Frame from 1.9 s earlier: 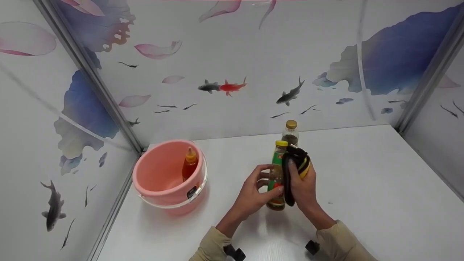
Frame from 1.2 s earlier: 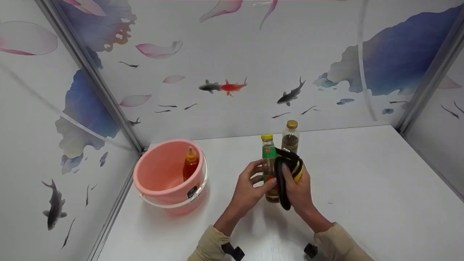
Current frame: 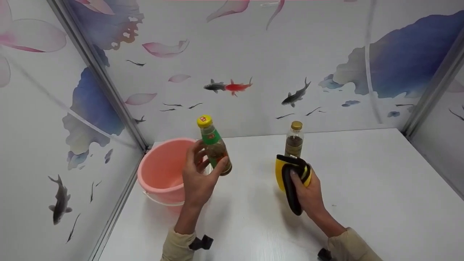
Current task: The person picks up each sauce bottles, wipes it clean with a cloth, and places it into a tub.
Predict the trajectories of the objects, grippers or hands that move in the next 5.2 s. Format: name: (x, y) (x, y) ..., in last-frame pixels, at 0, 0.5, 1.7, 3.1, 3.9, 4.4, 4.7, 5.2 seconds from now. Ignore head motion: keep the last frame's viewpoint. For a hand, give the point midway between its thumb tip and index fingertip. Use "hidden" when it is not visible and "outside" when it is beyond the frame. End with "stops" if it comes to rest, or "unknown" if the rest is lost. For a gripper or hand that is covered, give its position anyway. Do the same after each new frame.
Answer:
green-labeled sauce bottle with yellow cap: (215, 147) (179, 151) (179, 163) (178, 177) (181, 180) stops
yellow and black cloth: (292, 180) (299, 183) (298, 183) (298, 184) (299, 183) (301, 182) (304, 181) (307, 180)
left hand: (220, 150) (186, 152) (185, 155) (187, 156) (234, 157) (274, 163) (285, 161) (294, 155)
right hand: (294, 168) (302, 171) (301, 172) (301, 171) (302, 171) (304, 171) (307, 169) (311, 168)

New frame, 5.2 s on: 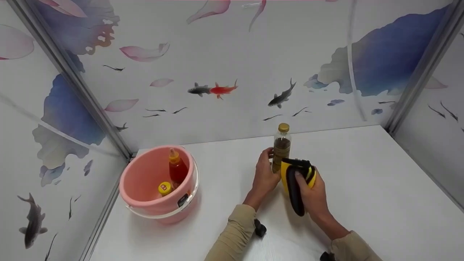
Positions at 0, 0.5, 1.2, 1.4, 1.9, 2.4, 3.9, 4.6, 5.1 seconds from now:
clear oil bottle with gold cap: (281, 149) (278, 154) (273, 169) (280, 174) (281, 179) (263, 165) (270, 173) (270, 181) (273, 182)
yellow and black cloth: (297, 182) (299, 180) (296, 176) (297, 172) (299, 170) (281, 179) (285, 177) (285, 181) (288, 178)
left hand: (282, 157) (281, 159) (279, 173) (285, 177) (286, 183) (269, 170) (271, 173) (273, 184) (278, 183)
right hand: (300, 170) (302, 169) (301, 163) (298, 159) (297, 156) (280, 166) (284, 165) (283, 167) (287, 164)

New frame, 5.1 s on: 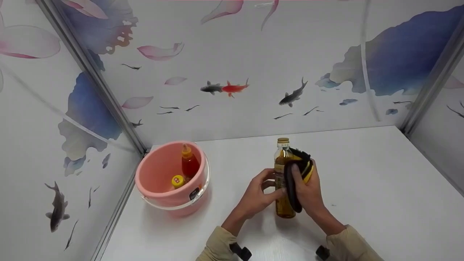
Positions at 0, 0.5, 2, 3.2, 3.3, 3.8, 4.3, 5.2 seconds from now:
clear oil bottle with gold cap: (283, 178) (274, 168) (275, 171) (279, 174) (281, 176) (284, 179) (274, 167) (278, 176)
left hand: (288, 180) (279, 169) (279, 172) (284, 176) (286, 177) (288, 179) (276, 169) (284, 178)

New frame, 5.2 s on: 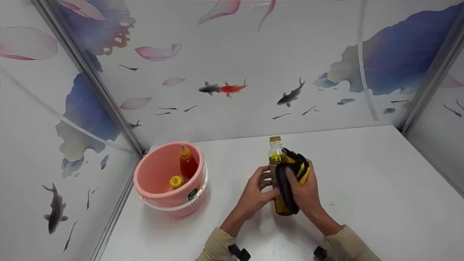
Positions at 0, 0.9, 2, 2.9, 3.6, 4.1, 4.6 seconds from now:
left hand: (283, 177) (281, 174) (282, 176) (279, 171) (273, 170) (283, 178) (285, 179)

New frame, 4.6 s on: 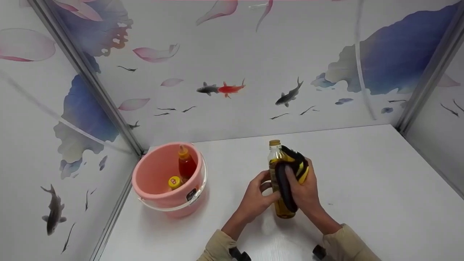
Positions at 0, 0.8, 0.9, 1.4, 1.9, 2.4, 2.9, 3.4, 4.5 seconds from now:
clear oil bottle with gold cap: (276, 179) (268, 167) (269, 168) (272, 176) (276, 180) (272, 175) (268, 169) (271, 177) (270, 169)
yellow and black cloth: (291, 174) (284, 179) (284, 179) (288, 177) (291, 175) (288, 175) stops
left hand: (283, 179) (271, 168) (273, 169) (280, 176) (284, 180) (278, 174) (272, 169) (280, 176) (272, 169)
right hand: (291, 163) (283, 169) (284, 168) (287, 165) (290, 163) (288, 165) stops

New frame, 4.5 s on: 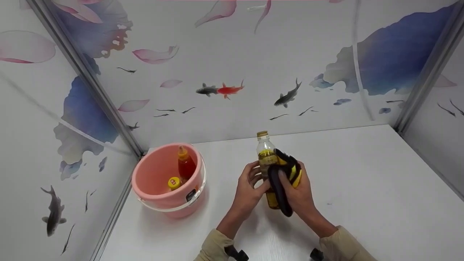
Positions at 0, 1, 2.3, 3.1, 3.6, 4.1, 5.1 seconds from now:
clear oil bottle with gold cap: (269, 170) (272, 176) (267, 168) (272, 179) (275, 178) (267, 169) (276, 181)
left hand: (271, 170) (280, 177) (270, 167) (279, 177) (282, 177) (269, 168) (282, 178)

